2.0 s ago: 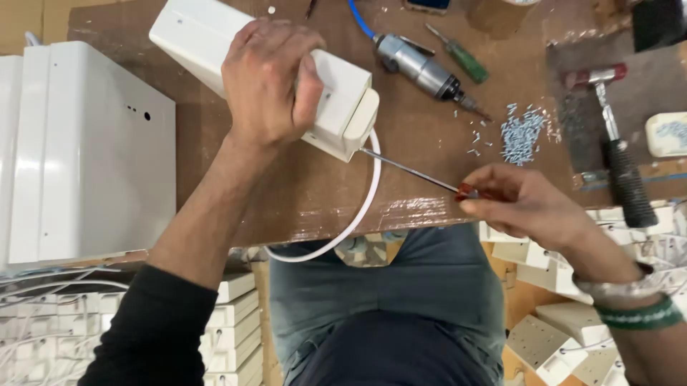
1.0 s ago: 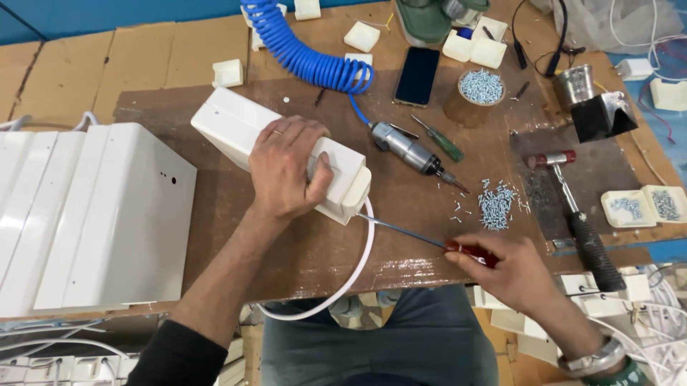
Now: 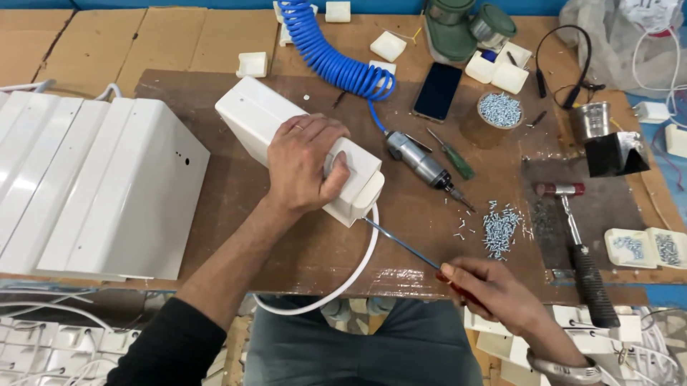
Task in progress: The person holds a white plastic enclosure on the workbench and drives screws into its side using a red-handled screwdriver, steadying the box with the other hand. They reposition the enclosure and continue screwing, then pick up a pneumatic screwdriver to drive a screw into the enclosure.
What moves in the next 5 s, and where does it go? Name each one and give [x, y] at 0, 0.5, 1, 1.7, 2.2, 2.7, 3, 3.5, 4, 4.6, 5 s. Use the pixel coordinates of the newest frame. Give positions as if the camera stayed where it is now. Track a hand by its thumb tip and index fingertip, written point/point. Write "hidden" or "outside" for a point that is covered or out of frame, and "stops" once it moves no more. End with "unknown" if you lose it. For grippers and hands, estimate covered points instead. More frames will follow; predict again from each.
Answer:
white enclosure with end cap and cable: [299, 150] [300, 150] [300, 148] [298, 151] [301, 146] [304, 147] [302, 156] [304, 153] [289, 155] [280, 159] [278, 161]
red-handled screwdriver: [429, 265] [430, 259] [436, 250] [431, 257] [435, 250] [436, 263] [435, 257] [433, 261] [421, 258] [419, 261] [411, 261]
left hand: [344, 163]/[341, 137] [345, 159]/[343, 133] [344, 160]/[343, 131] [346, 159]/[342, 138] [347, 157]/[346, 134] [349, 160]/[348, 133] [351, 165]/[350, 140] [352, 164]/[352, 138] [335, 166]/[334, 141] [333, 172]/[329, 146] [329, 171]/[327, 150]
right hand: [449, 271]/[445, 284] [450, 283]/[450, 271] [455, 271]/[458, 256] [454, 278]/[458, 269] [454, 275]/[460, 253] [459, 264]/[447, 281] [455, 273]/[452, 269] [456, 268]/[448, 277] [439, 281]/[446, 260] [437, 280]/[435, 275] [425, 281]/[430, 260]

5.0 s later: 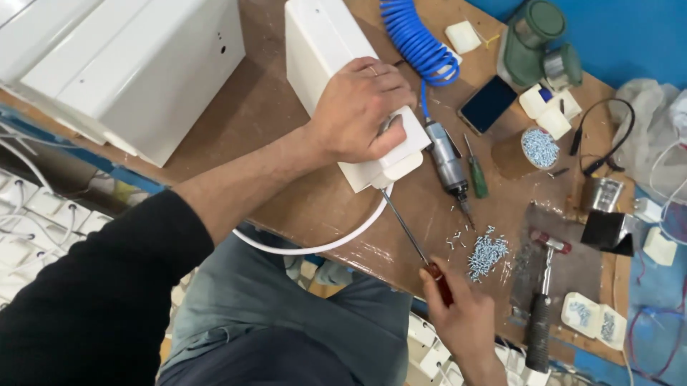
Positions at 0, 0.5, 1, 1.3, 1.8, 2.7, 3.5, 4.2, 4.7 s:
white enclosure with end cap and cable: [352, 92] [360, 90] [363, 88] [358, 87] [361, 86] [330, 112] [334, 110] [340, 102] [331, 95]
red-handled screwdriver: [419, 251] [436, 246] [429, 257] [430, 250] [436, 249] [460, 221] [454, 229] [437, 245] [433, 244]
left hand: [400, 129]/[407, 106] [410, 124]/[419, 100] [412, 121]/[421, 97] [405, 128]/[415, 102] [415, 126]/[427, 99] [421, 126]/[404, 107] [416, 127]/[406, 105] [412, 129]/[409, 106] [350, 41]/outside
right hand: [425, 274]/[437, 257] [444, 276]/[456, 259] [452, 275]/[438, 283] [437, 277]/[445, 269] [453, 272]/[448, 269] [478, 245]/[479, 229] [478, 231]/[464, 248] [456, 268]/[452, 268] [449, 267]/[450, 255]

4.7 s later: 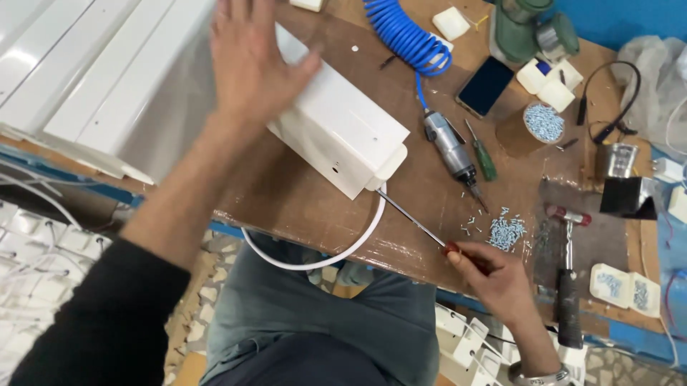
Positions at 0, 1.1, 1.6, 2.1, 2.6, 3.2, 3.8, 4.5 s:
white enclosure with end cap and cable: [313, 107] [329, 113] [334, 109] [324, 114] stops
red-handled screwdriver: [436, 238] [434, 242] [434, 254] [428, 245] [425, 246] [420, 250] [422, 239] [420, 243]
left hand: [320, 55]/[292, 5] [307, 53]/[298, 27] [304, 45]/[295, 23] [396, 214]/[397, 214] [385, 203]/[396, 204] [378, 201]/[390, 195] stops
right hand: [454, 259]/[454, 247] [454, 261]/[451, 256] [456, 256]/[440, 274] [435, 264]/[455, 256] [442, 274]/[457, 258] [453, 275]/[437, 283] [439, 268]/[451, 249] [441, 273]/[439, 255]

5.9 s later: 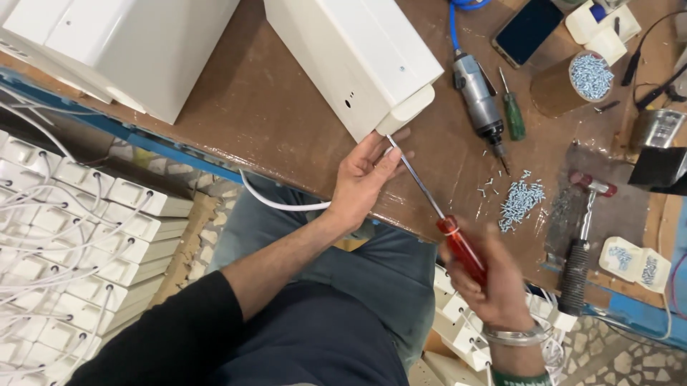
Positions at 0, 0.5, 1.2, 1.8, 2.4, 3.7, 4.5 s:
right hand: [486, 226]/[460, 214] [455, 238]/[452, 220] [471, 232]/[451, 225] [479, 230]/[460, 239] [492, 225]/[467, 212] [523, 221]/[476, 209] [498, 218]/[455, 219]

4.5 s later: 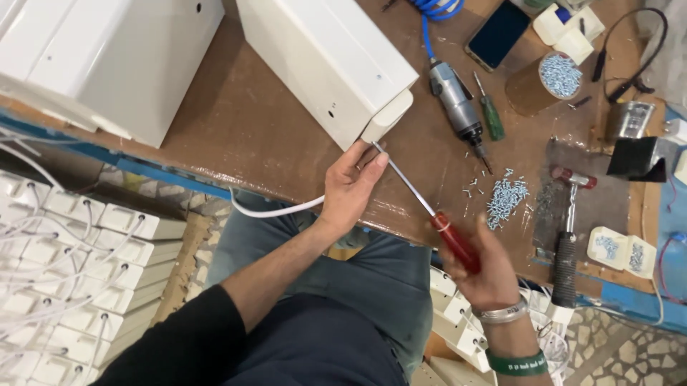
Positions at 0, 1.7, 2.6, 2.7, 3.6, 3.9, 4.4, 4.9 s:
white enclosure with end cap and cable: [325, 59] [337, 55] [317, 61] [318, 63] [329, 50] [327, 63] [329, 65] [368, 115]
red-handled screwdriver: [426, 206] [444, 199] [415, 212] [419, 211] [444, 188] [429, 208] [435, 209] [431, 196]
left hand: [383, 161]/[382, 138] [384, 162]/[383, 141] [365, 163]/[366, 137] [367, 164]/[367, 138] [389, 166]/[391, 152] [374, 164]/[374, 141] [373, 164]/[373, 141] [365, 153]/[364, 132]
right hand: [485, 215]/[445, 219] [466, 234]/[471, 215] [452, 235]/[428, 234] [438, 237]/[429, 232] [398, 203]/[391, 207] [453, 234]/[453, 218] [445, 231]/[450, 217] [442, 228]/[455, 211]

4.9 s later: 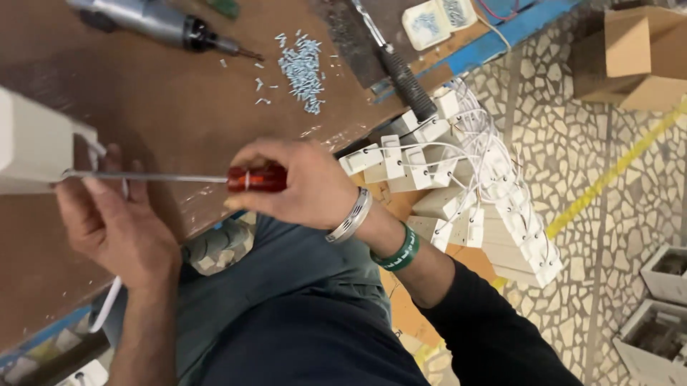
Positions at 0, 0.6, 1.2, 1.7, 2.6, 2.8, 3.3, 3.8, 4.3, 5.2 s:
white enclosure with end cap and cable: [38, 142] outside outside outside outside outside outside outside outside outside
red-handled screwdriver: [188, 178] [222, 179] [236, 178] [234, 183] [221, 185] [227, 189] [247, 168] [244, 172] [252, 160] [236, 175]
left hand: [93, 183]/[66, 160] [118, 187]/[99, 161] [111, 190]/[104, 164] [107, 198]/[82, 160] [118, 194]/[106, 166] [118, 187]/[100, 165] [138, 180]/[126, 159] [131, 190]/[107, 161] stops
right hand: [233, 197]/[233, 166] [254, 185]/[247, 171] [275, 196]/[269, 173] [269, 197]/[265, 178] [246, 204]/[234, 177] [260, 198]/[253, 175] [279, 189]/[275, 161] [270, 186]/[265, 167] [271, 180]/[275, 160] [268, 191]/[265, 162]

